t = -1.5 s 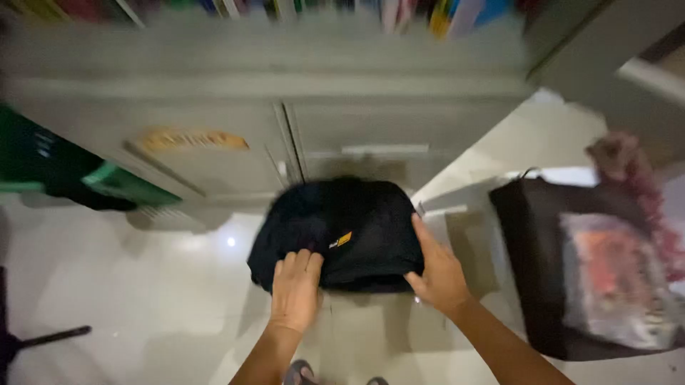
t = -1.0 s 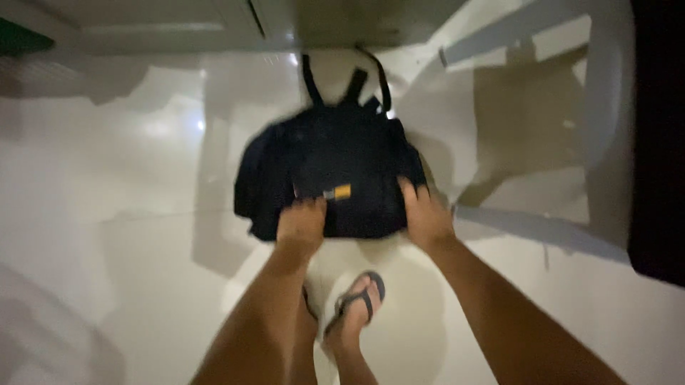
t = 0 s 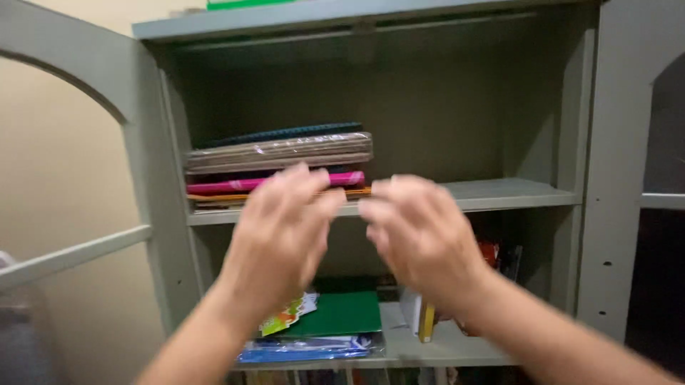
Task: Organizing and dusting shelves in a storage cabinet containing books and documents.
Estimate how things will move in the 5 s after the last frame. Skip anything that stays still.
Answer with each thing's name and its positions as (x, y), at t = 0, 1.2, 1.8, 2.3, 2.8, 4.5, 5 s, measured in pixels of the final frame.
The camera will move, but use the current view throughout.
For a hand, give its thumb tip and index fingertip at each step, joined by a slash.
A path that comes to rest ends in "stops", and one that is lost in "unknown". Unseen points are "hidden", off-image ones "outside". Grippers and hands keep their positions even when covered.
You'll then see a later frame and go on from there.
teal spiral-bound certificate book: (284, 134) (226, 73) (237, 78) (242, 79) (230, 78) (296, 307) (268, 231)
left hand: (321, 232)/(337, 196) (236, 115)/(226, 90) (247, 117)/(226, 98) (247, 114)/(227, 100) (279, 123)/(254, 141) unknown
right hand: (375, 231)/(368, 205) (280, 81)/(282, 58) (269, 80)/(280, 74) (282, 78)/(278, 72) (282, 85)/(275, 72) (318, 262)/(333, 244) (288, 225)/(287, 218)

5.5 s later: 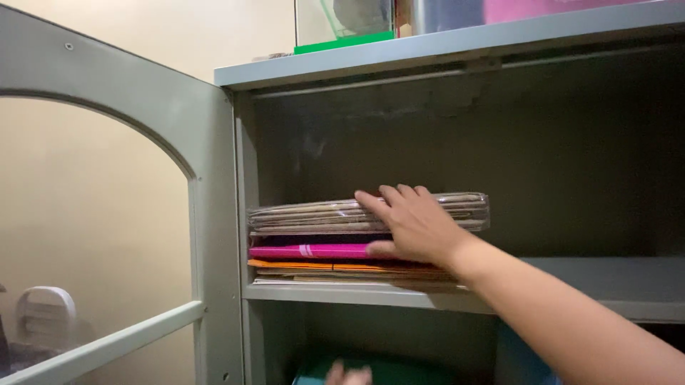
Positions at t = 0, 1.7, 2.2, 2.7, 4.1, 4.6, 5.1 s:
clear expanding file case with red handle: (364, 215) outside outside outside stops
pink folder with notebook and white documents: (348, 249) (348, 249) (348, 249) (356, 251) outside outside outside
right hand: (370, 243)/(360, 190) outside outside (385, 317)/(375, 258) outside outside outside

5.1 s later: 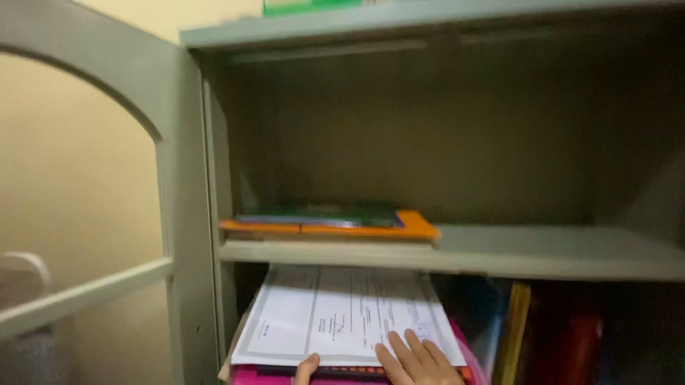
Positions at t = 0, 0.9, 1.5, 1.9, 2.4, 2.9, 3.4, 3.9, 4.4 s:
pink folder with notebook and white documents: (348, 321) (324, 308) stops
orange envelope with certificates: (332, 228) (307, 182) (319, 156) (340, 181) (499, 329) outside (343, 298) (336, 289) (329, 293)
green certificate holder with school seal: (319, 215) (310, 172) (317, 154) (323, 160) (337, 335) (326, 348) (326, 264) (323, 265) (312, 268)
right hand: (390, 364)/(385, 341) (333, 199)/(333, 166) (348, 164)/(346, 145) (386, 175)/(370, 158) outside/(431, 362) outside/(394, 379) (375, 298)/(359, 270) (342, 296)/(355, 265) (346, 302)/(353, 278)

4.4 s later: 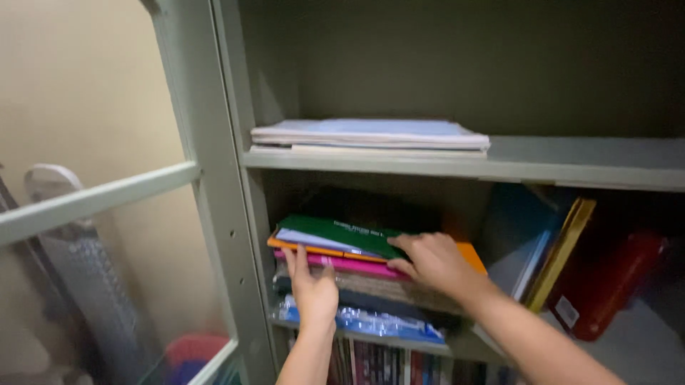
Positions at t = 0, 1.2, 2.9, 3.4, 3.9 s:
orange envelope with certificates: (369, 255) (376, 234) stops
green certificate holder with school seal: (348, 230) (361, 287) outside outside outside
left hand: (329, 263)/(299, 242) (394, 335)/(382, 299) unknown
right hand: (387, 265)/(393, 241) (435, 352)/(423, 322) outside outside outside

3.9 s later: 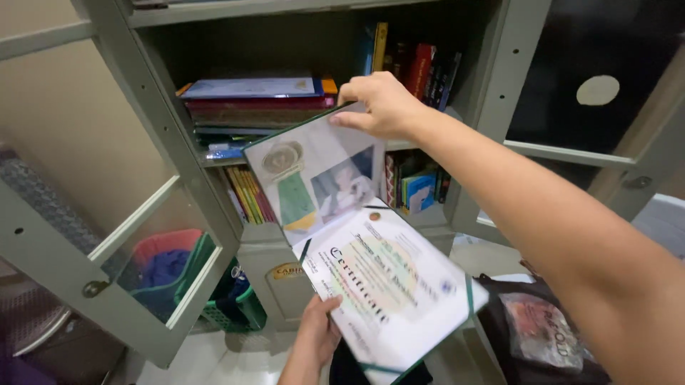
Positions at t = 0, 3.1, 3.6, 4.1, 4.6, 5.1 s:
green certificate holder with school seal: (342, 230) hidden hidden (212, 239) (213, 239) (214, 218)
bunch of thin colorful books: (246, 195) (237, 202) (242, 202) (252, 211) (246, 197) (245, 191)
right hand: (334, 122)/(345, 108) (223, 175)/(223, 168) (233, 163)/(222, 163) (233, 196)/(238, 196) (245, 211)/(221, 200) (245, 207)/(236, 202)

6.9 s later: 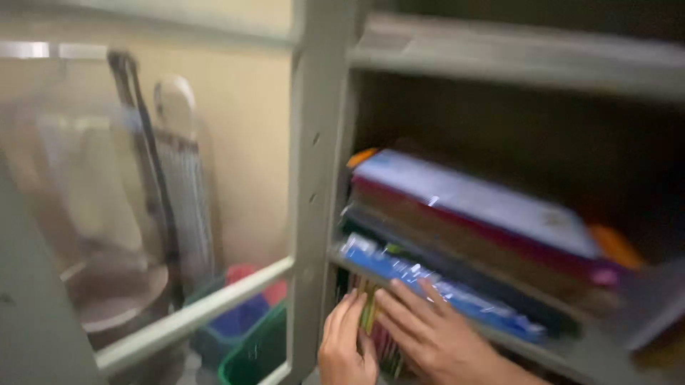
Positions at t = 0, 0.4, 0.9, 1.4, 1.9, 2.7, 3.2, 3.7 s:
orange envelope with certificates: (482, 205) (482, 205) (496, 181) (471, 194) (491, 164) stops
white envelope: hidden (547, 21) (547, 21) (547, 21) (547, 21) (549, 32) (563, 2) outside
left hand: (357, 331)/(361, 295) (528, 215)/(561, 180) (450, 215)/(456, 184) (438, 224)/(440, 192) (464, 28)/(461, 13) (472, 60)/(457, 38) (470, 65)/(452, 49) (483, 43)/(461, 37)
right hand: (404, 360)/(381, 317) (597, 270)/(591, 215) (550, 248)/(556, 203) (554, 141)/(571, 134) (595, 34)/(597, 28) (590, 41)/(616, 38) (623, 10)/outside outside

